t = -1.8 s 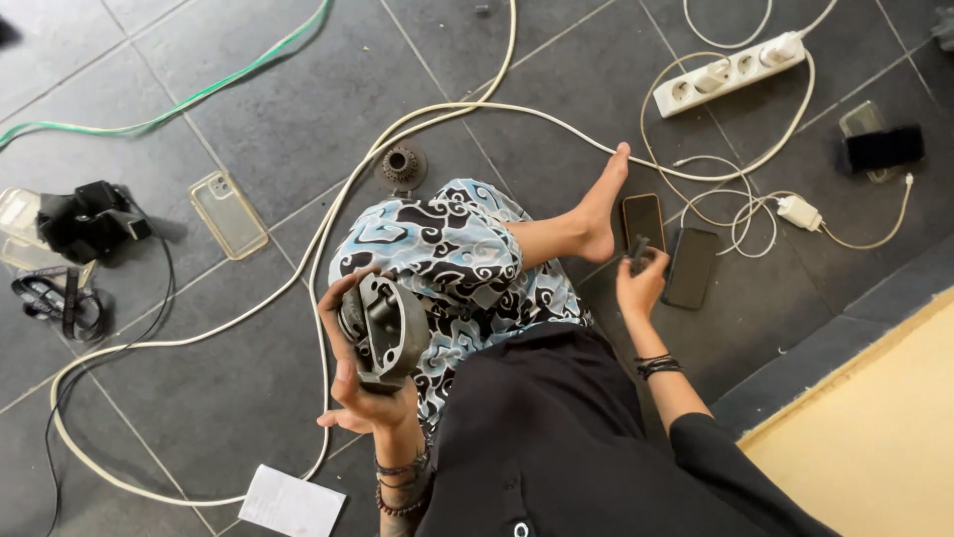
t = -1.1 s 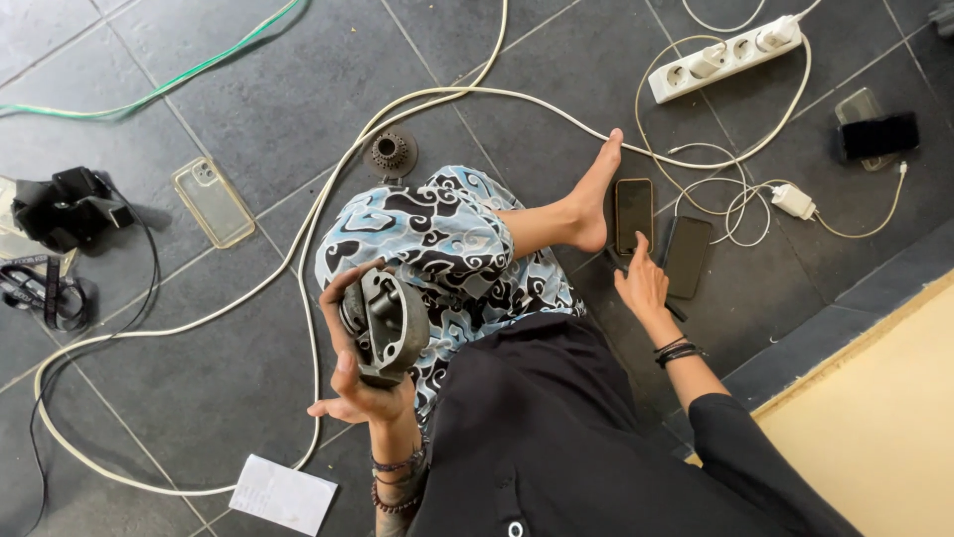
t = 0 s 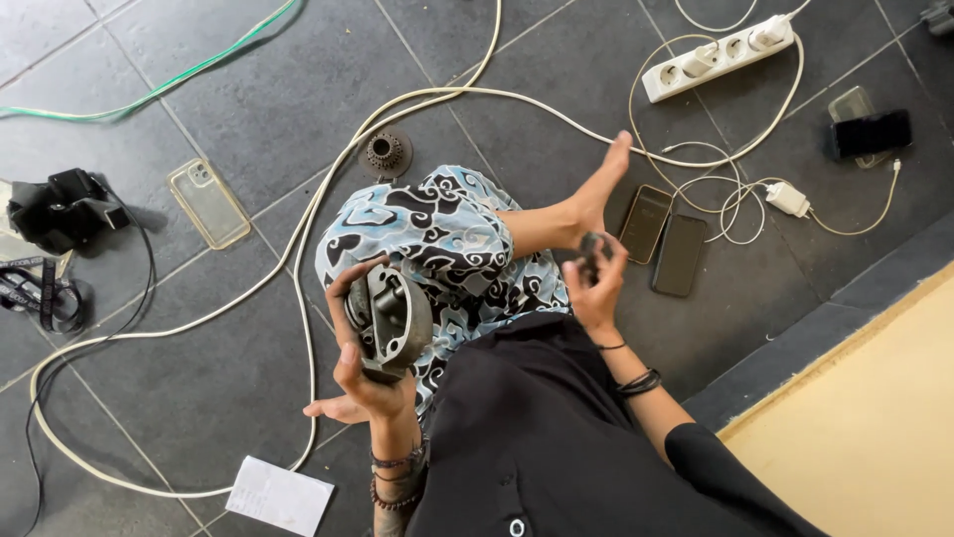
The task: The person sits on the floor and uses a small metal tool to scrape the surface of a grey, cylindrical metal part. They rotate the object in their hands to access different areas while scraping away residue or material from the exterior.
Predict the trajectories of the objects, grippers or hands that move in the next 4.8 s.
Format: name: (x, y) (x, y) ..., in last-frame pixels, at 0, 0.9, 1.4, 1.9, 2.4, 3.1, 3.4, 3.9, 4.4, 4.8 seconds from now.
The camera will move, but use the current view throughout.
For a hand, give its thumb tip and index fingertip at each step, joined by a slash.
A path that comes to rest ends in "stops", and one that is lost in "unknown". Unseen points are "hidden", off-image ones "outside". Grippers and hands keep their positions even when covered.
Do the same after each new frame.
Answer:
grey cylindrical metal part: (388, 319) (371, 321) (386, 295) (355, 258) (367, 264) (375, 269) (381, 256) (369, 264) (377, 279) (384, 326)
dark long-handled scraping tool: (590, 261) (456, 290) (449, 254) (447, 252) (424, 295) (430, 310) (419, 304) (417, 309) (449, 263) (424, 249)
left hand: (349, 350)/(358, 266) (336, 348)/(344, 274) (306, 295)/(376, 240) (308, 282)/(350, 208) (326, 283)/(355, 219) (332, 291)/(362, 227) (351, 284)/(370, 227) (336, 293)/(364, 230) (340, 307)/(342, 236) (345, 365)/(346, 279)
right hand: (567, 265)/(601, 237) (426, 295)/(439, 293) (425, 255)/(432, 255) (450, 265)/(441, 234) (408, 296)/(388, 267) (418, 311)/(397, 288) (403, 300)/(377, 278) (401, 308)/(380, 291) (424, 268)/(401, 265) (400, 312)/(418, 264)

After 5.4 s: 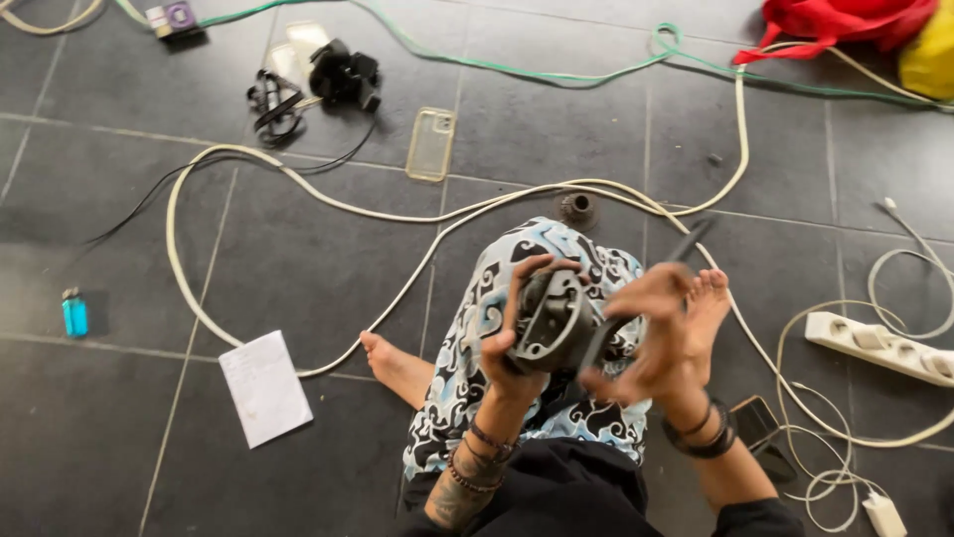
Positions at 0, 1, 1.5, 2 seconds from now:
grey cylindrical metal part: (553, 318) (536, 329) stops
dark long-handled scraping tool: (641, 295) (617, 283) (650, 268) (652, 308)
left hand: (505, 344)/(548, 258) (501, 351)/(535, 266) (498, 360)/(539, 276) (501, 364)/(547, 285)
right hand: (570, 380)/(608, 313) (562, 371)/(583, 314) (584, 351)/(609, 319) (566, 424)/(572, 391)

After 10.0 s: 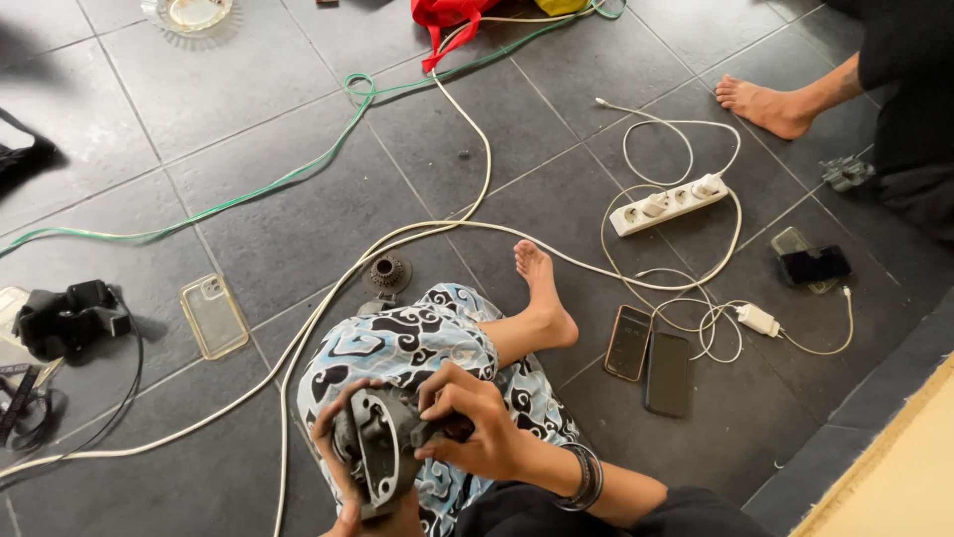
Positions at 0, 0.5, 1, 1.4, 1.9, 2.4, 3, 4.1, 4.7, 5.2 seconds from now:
grey cylindrical metal part: (379, 446) (396, 409) (357, 429) (346, 438) (378, 419) (371, 428) (390, 429) (391, 434) stops
dark long-handled scraping tool: (447, 425) (466, 379) (447, 414) (437, 433) (467, 390) (488, 370) (479, 401) (465, 385) (464, 402) (469, 383)
left hand: (361, 462)/(344, 406) (388, 477)/(365, 365) (360, 466)/(317, 383) (338, 466)/(301, 401) (387, 438)/(344, 367) (377, 455)/(343, 377) (395, 460)/(366, 383) (364, 468)/(376, 381) (357, 492)/(370, 392) (324, 482)/(376, 382)
right hand: (420, 447)/(436, 420) (461, 392)/(458, 389) (449, 422)/(448, 416) (429, 453)/(428, 434) (442, 434)/(449, 413) (486, 431)/(485, 379) (455, 499)/(462, 422) (457, 466)/(454, 393) (462, 463)/(456, 400) (463, 380)/(454, 354)

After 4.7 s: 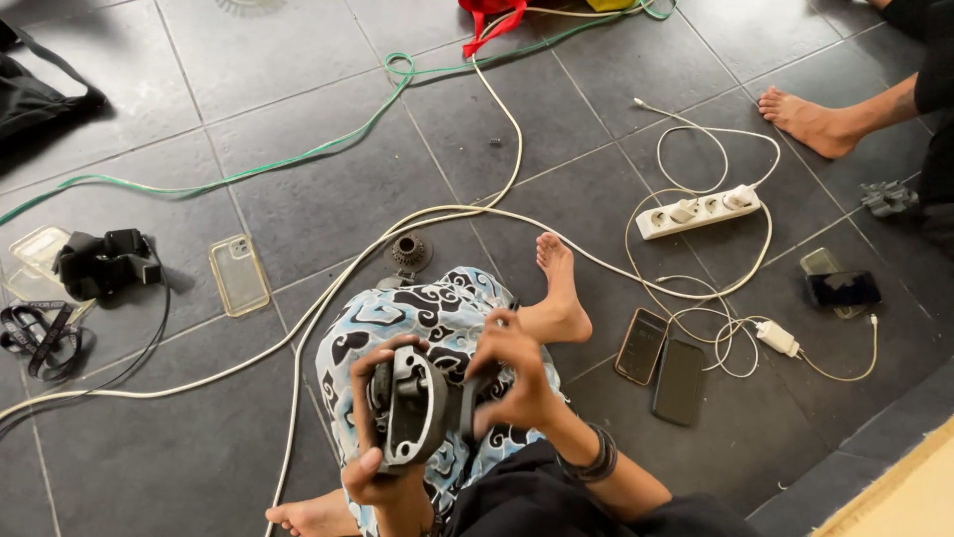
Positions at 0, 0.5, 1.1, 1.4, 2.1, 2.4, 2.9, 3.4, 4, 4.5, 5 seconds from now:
grey cylindrical metal part: (405, 404) (410, 404) (409, 416) (394, 418) (408, 384) (425, 383) (433, 379) (421, 384) (416, 387) (420, 393) (416, 399)
dark long-handled scraping tool: (480, 380) (486, 362) (503, 375) (507, 380) (499, 377) (494, 374) (502, 373) (504, 344) (499, 361) (512, 347) (503, 371)
left hand: (375, 449)/(393, 358) (341, 438)/(398, 349) (351, 460)/(387, 342) (345, 447)/(373, 354) (352, 415)/(390, 335) (375, 399)/(409, 324) (389, 399)/(417, 324) (377, 408)/(400, 337) (371, 417)/(402, 339) (365, 434)/(405, 341) (365, 445)/(401, 341)
right hand: (474, 437)/(472, 378) (481, 359)/(473, 333) (484, 378)/(483, 368) (490, 385)/(490, 370) (482, 394)/(474, 375) (475, 393)/(472, 368) (480, 406)/(485, 377) (477, 385)/(482, 357) (469, 399)/(479, 363) (481, 398)/(488, 362) (469, 426)/(481, 384)

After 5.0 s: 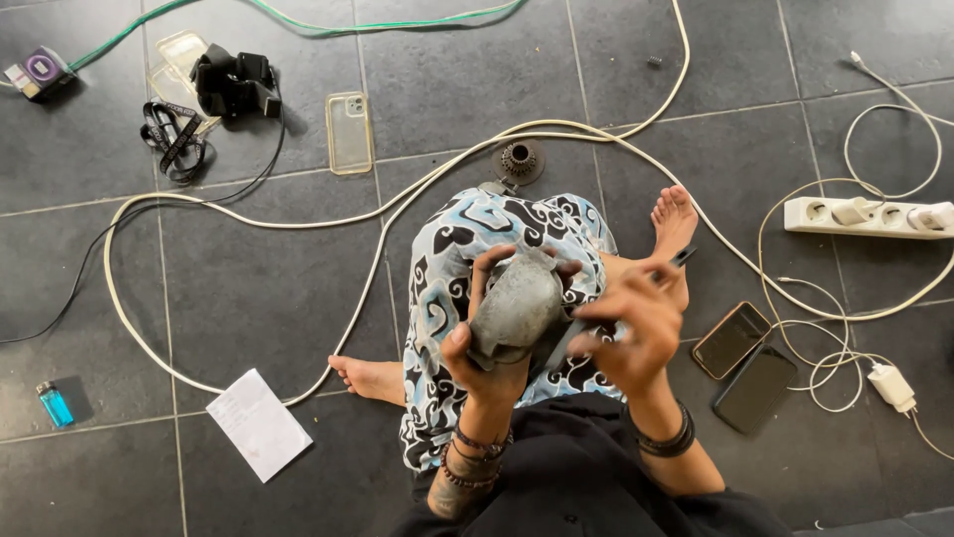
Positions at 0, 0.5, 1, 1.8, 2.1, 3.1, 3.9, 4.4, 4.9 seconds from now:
grey cylindrical metal part: (517, 309) (525, 316) (534, 315) (543, 325) (546, 329) (570, 337) (559, 326) (573, 321) (566, 319)
dark long-handled scraping tool: (611, 313) (619, 324) (628, 317) (652, 281) (653, 285) (652, 276) (634, 317) (639, 285) (614, 322)
left hand: (458, 335)/(515, 245) (483, 354)/(526, 254) (488, 355)/(529, 258) (499, 361)/(538, 264) (509, 375)/(540, 265) (545, 378)/(571, 277) (540, 370)/(564, 273) (560, 366)/(571, 270) (556, 366)/(561, 270)
right hand: (561, 354)/(579, 318) (577, 366)/(592, 328) (587, 331)/(598, 331) (618, 269)/(631, 298) (620, 274)/(633, 305) (632, 264)/(637, 297) (624, 300)/(617, 335) (635, 280)/(621, 296) (601, 300)/(603, 333)

